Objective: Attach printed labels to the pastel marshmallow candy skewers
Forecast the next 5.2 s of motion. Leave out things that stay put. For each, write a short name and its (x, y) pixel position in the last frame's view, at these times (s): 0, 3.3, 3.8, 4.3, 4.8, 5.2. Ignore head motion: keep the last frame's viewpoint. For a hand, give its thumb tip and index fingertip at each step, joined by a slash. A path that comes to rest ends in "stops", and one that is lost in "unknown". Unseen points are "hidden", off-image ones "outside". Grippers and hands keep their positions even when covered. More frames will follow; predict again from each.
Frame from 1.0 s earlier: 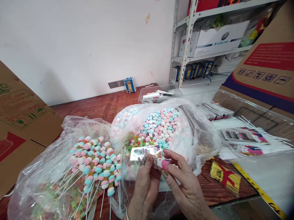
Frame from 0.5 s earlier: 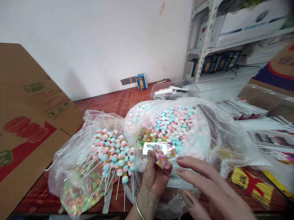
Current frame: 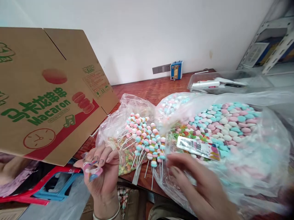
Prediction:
clear printed candy wrapper: (91, 169) (181, 148) (185, 145) (188, 144) (190, 143) (206, 150)
pastel marshmallow skewer: hidden (215, 176) (207, 168) (203, 162) (202, 162) (208, 155)
left hand: (76, 159)/(88, 162) (186, 144)/(184, 146) (185, 134)/(188, 134) (193, 136)/(194, 137) (191, 135)/(195, 140) (204, 142)/(208, 144)
right hand: (172, 172)/(167, 166) (256, 216)/(245, 214) (235, 196)/(215, 201) (229, 197)/(219, 180) (224, 190)/(211, 190) (222, 177)/(213, 181)

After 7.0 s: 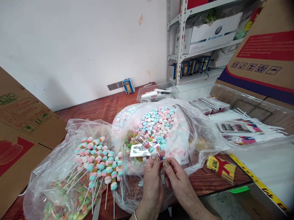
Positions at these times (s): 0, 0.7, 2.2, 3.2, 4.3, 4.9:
clear printed candy wrapper: (150, 147) (154, 147) (151, 141) (167, 146) (172, 145) (173, 143)
pastel marshmallow skewer: (151, 149) (155, 149) (152, 144) (165, 147) (171, 147) (172, 146)
gold twist tie: hidden hidden hidden (208, 183) (170, 159) (169, 158)
left hand: (160, 156)/(164, 154) (164, 163)/(166, 161) (162, 158)/(159, 158) (160, 156)/(161, 159) (170, 158)/(170, 161) (166, 159)/(170, 158)
right hand: (163, 162)/(162, 168) (165, 165)/(165, 175) (212, 171)/(209, 174) (216, 192)/(219, 203) (173, 160)/(173, 159) (171, 158)/(170, 162)

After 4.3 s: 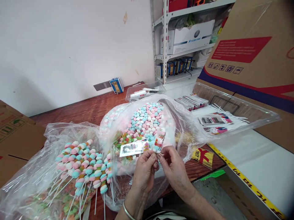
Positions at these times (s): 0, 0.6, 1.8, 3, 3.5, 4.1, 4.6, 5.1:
clear printed candy wrapper: (158, 141) (160, 138) (160, 185) hidden hidden hidden hidden hidden
pastel marshmallow skewer: (158, 142) (159, 141) (160, 183) hidden hidden hidden hidden hidden
clear printed candy wrapper: (134, 148) (134, 148) (134, 148) (134, 148) (132, 148) (134, 147) (138, 152) (136, 152)
left hand: (157, 153)/(157, 155) (154, 154)/(157, 153) (137, 174)/(168, 163) unknown
right hand: (160, 154)/(160, 154) (157, 153)/(157, 156) (160, 157)/(162, 161) (136, 170)/(132, 173) (144, 141)/(140, 134) (146, 144)/(145, 144) (144, 151)/(154, 158) (144, 161)/(145, 153)

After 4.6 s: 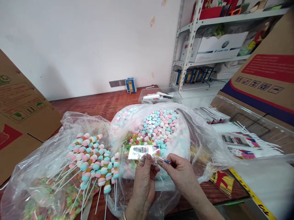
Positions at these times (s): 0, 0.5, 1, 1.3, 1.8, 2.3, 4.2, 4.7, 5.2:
clear printed candy wrapper: (153, 159) (148, 158) (141, 165) (120, 171) (27, 207) (76, 172) (114, 165) (118, 165) (117, 170)
pastel marshmallow skewer: hidden hidden hidden hidden (93, 163) (113, 154) hidden hidden hidden
left hand: (150, 155)/(150, 158) (143, 152)/(145, 156) (141, 159)/(143, 157) (123, 165)/(124, 167) (5, 214)/(19, 214) (62, 177)/(68, 182) (118, 159)/(118, 158) (122, 161)/(123, 158) (125, 167)/(124, 165)
right hand: (158, 160)/(169, 170) (160, 172)/(162, 163) (147, 169)/(145, 168) (135, 171)/(135, 178) (84, 176)/(91, 182) (113, 171)/(118, 180) unknown

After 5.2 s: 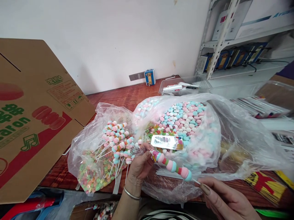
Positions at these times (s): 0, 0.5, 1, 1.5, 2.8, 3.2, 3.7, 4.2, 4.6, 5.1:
clear printed candy wrapper: (143, 152) (152, 147) (165, 148) (160, 144) (165, 142) (167, 144) (163, 142) (171, 144) (176, 145) (173, 145)
pastel marshmallow skewer: hidden (172, 158) (174, 159) (173, 159) (176, 153) (175, 155) (175, 154) (178, 153) (179, 150) (174, 149)
left hand: (150, 151)/(149, 150) (157, 145)/(158, 143) (170, 151)/(173, 147) (163, 138)/(165, 135) (166, 137)/(166, 139) (165, 137)/(169, 138) (166, 136)/(167, 136) (175, 141)/(180, 142) (182, 144)/(187, 147) (175, 138)/(178, 141)

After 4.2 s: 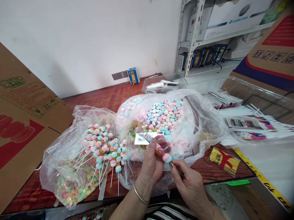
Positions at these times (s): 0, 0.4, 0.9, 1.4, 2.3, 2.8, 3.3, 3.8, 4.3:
clear printed candy wrapper: (151, 141) (155, 141) (152, 141) (155, 138) (156, 131) (154, 132) (152, 138) (156, 141) (158, 139)
pastel marshmallow skewer: (157, 148) (158, 145) (154, 144) (156, 140) (157, 133) (156, 134) (154, 139) (157, 143) (159, 141)
left hand: (153, 137)/(159, 137) (159, 139)/(164, 141) (153, 134)/(157, 136) (168, 142)/(168, 141) (166, 144)/(164, 143) (166, 145)/(164, 144) (167, 149)/(166, 148) (166, 154)/(167, 155) (172, 157)/(175, 154)
right hand: (172, 166)/(169, 165) (169, 162)/(165, 160) (167, 165)/(163, 164) (169, 155)/(164, 153) (170, 156)/(166, 156) (170, 149)/(166, 145) (173, 148)/(170, 151) (166, 156)/(165, 161) (174, 156)/(168, 158)

